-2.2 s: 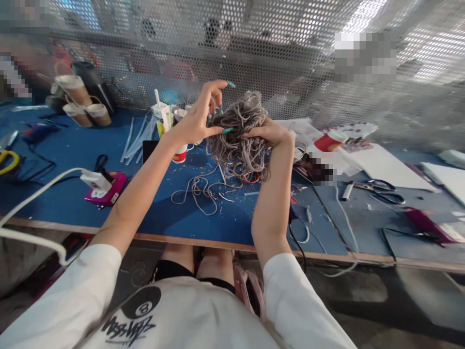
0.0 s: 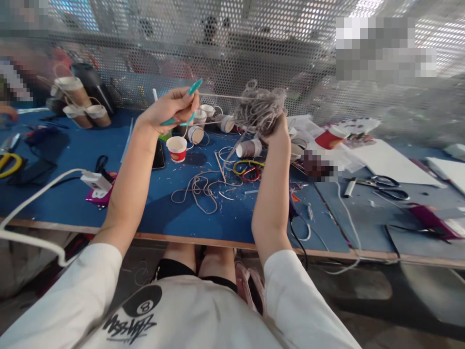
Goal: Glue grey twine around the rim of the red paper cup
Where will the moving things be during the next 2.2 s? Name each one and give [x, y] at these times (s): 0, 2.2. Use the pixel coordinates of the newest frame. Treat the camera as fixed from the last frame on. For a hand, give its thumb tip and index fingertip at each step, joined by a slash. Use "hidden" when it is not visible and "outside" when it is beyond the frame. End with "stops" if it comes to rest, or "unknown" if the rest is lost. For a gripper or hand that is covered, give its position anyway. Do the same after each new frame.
tangled bundle of grey twine: [258, 110] [252, 74]
left hand: [198, 91]/[191, 109] [217, 134]/[213, 130]
right hand: [268, 94]/[255, 110] [242, 95]/[270, 61]

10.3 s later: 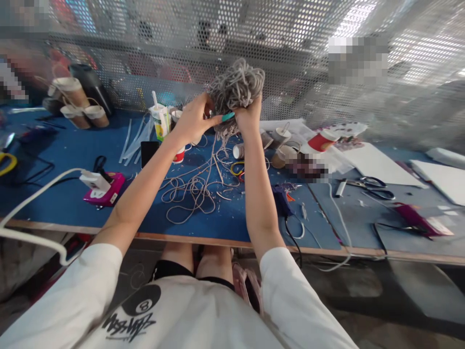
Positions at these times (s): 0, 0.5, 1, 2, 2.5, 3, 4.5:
tangled bundle of grey twine: [238, 90] [231, 98] [224, 103] [222, 144] [224, 134] [229, 109] [223, 123]
left hand: [228, 116]/[217, 110] [228, 112]/[215, 122] [208, 84]/[201, 105] [184, 70]/[194, 95] [144, 32]/[184, 46] unknown

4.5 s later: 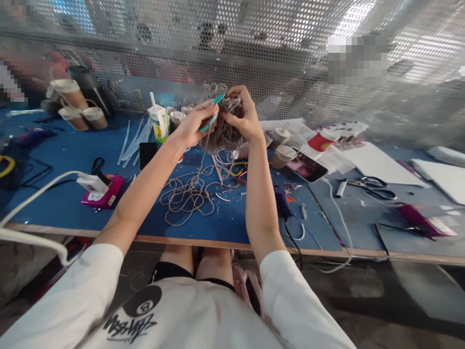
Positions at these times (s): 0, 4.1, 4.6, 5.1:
tangled bundle of grey twine: [222, 124] [236, 96] [249, 86] [238, 83]
left hand: [216, 100]/[211, 112] [160, 155]/[166, 151] [152, 150]/[160, 145] [223, 100]/[220, 113]

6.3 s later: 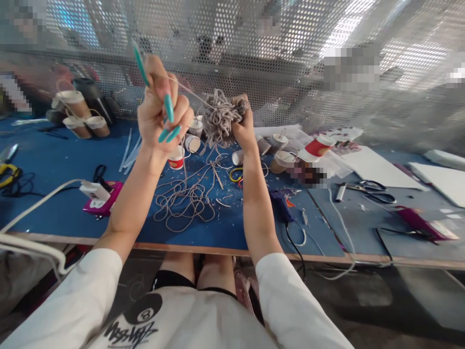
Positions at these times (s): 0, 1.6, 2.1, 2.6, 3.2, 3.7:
tangled bundle of grey twine: [222, 117] [254, 12] [252, 24] [228, 141] [234, 143] [236, 143]
left hand: [164, 64]/[162, 99] [195, 159]/[197, 169] [68, 53]/[92, 40] [189, 78]/[212, 61] [151, 73]/[168, 88] [205, 126]/[208, 114]

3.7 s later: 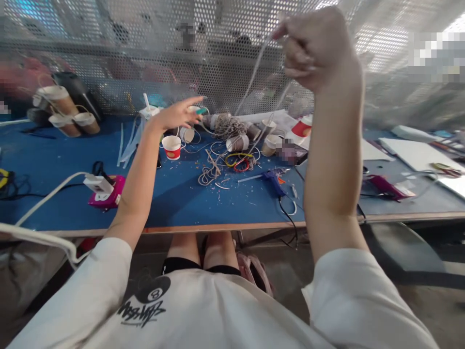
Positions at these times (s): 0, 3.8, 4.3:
tangled bundle of grey twine: [232, 127] [225, 125] [211, 129]
left hand: [200, 114]/[201, 103] [162, 95]/[168, 121] [208, 96]/[201, 118]
right hand: [287, 21]/[278, 45] [221, 107]/[225, 116] [209, 107]/[215, 115]

